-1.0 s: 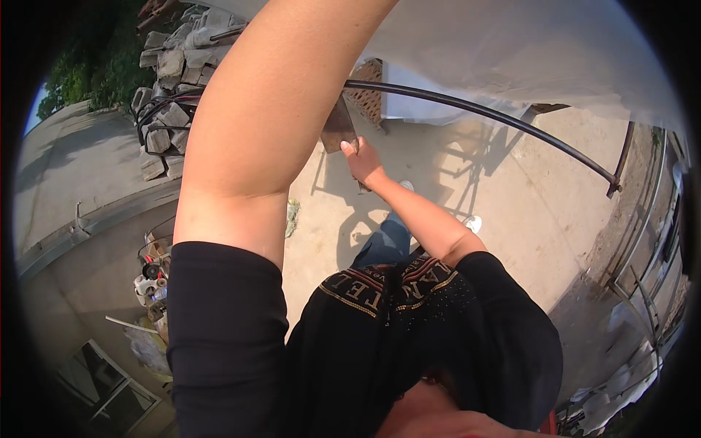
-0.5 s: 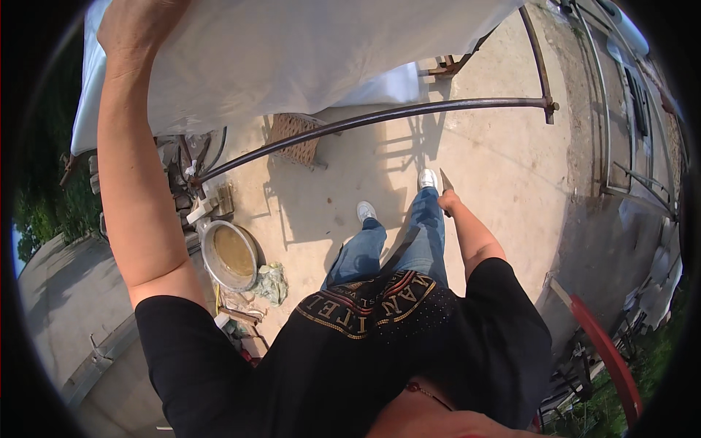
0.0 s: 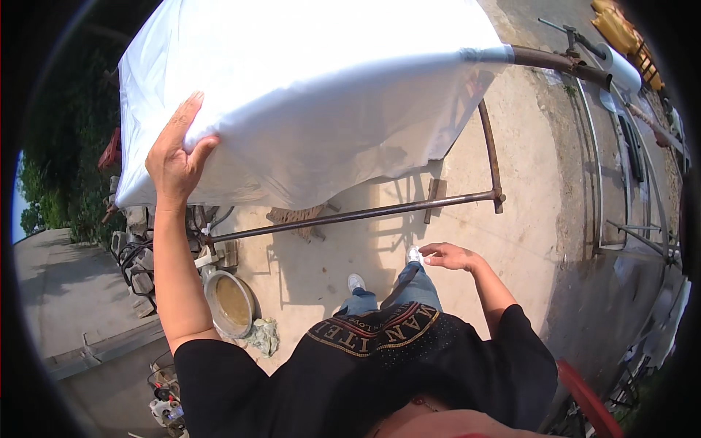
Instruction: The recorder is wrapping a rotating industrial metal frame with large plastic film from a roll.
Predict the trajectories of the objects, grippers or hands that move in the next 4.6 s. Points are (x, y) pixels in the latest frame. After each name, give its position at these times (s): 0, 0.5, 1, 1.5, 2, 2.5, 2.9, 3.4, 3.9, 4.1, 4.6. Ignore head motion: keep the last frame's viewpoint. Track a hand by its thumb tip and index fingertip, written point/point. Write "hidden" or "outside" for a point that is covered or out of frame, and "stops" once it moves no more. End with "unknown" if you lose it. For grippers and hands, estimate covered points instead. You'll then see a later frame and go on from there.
large translucent white plastic film: (307, 88) (272, 94) (238, 121) (156, 156) (252, 111) (309, 102) (285, 156) (194, 203) (123, 251) (120, 275) (222, 356)
left hand: (224, 135)/(201, 96) (140, 122)/(167, 102) (149, 143)/(115, 131) unknown
right hand: (428, 258)/(424, 248) (400, 127)/(415, 86) (447, 91)/(437, 80) (469, 123)/(460, 119) (490, 131)/(480, 137) (481, 136)/(471, 134) (426, 147)/(415, 138) (224, 212)/(246, 227) (289, 7)/outside (285, 38)/(303, 14) (326, 182)/(328, 168)

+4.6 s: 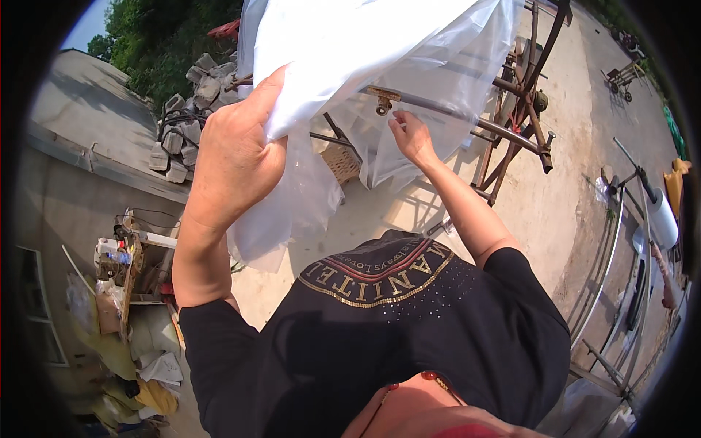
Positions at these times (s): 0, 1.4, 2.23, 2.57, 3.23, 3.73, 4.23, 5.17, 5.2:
large translucent white plastic film: (345, 55) (392, 72) (415, 47) (415, 41) (404, 39) (400, 43) (420, 62) (397, 75) (394, 75)
metal spring clip: (382, 99) (489, 78) (543, 117) (577, 129) outside outside outside stops
left hand: (271, 124)/(296, 63) (452, 201)/(463, 170) (322, 51)/(335, 58) (358, 64)/(370, 64) (378, 75)/(389, 75) (375, 75)/(383, 76) (342, 80)/(351, 80) (438, 88)/(452, 86) (460, 103)/(479, 108)
right hand: (385, 126)/(392, 121) (492, 93)/(488, 108) (538, 136)/(537, 144) (577, 135)/(584, 133) outside outside (578, 88)/(607, 111) (490, 60)/(485, 64) (488, 58)/(482, 62)

